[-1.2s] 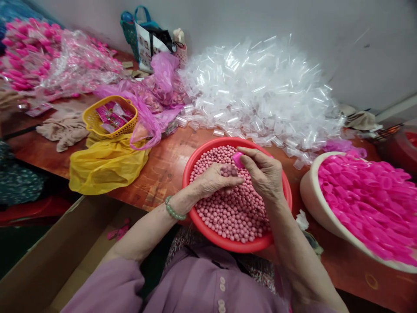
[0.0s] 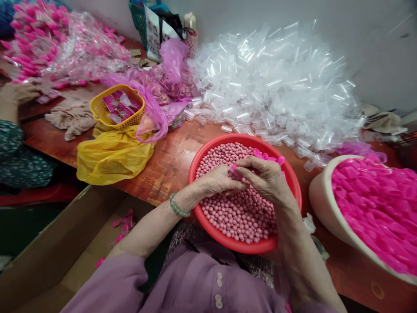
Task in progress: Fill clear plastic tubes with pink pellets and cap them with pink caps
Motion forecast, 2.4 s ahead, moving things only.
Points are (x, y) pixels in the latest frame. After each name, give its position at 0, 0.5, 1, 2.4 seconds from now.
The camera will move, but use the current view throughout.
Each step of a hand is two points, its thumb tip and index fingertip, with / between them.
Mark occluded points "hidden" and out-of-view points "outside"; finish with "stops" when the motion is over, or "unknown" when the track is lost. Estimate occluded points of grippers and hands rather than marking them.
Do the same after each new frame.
pink plastic cap: (235, 171) (232, 162) (238, 164) (238, 159)
left hand: (250, 188)/(238, 185) (250, 179)/(244, 173) (250, 182)/(239, 176) (241, 167)/(240, 171)
right hand: (236, 169)/(234, 170) (220, 189)/(227, 155) (229, 180)/(231, 157) (240, 160)/(238, 155)

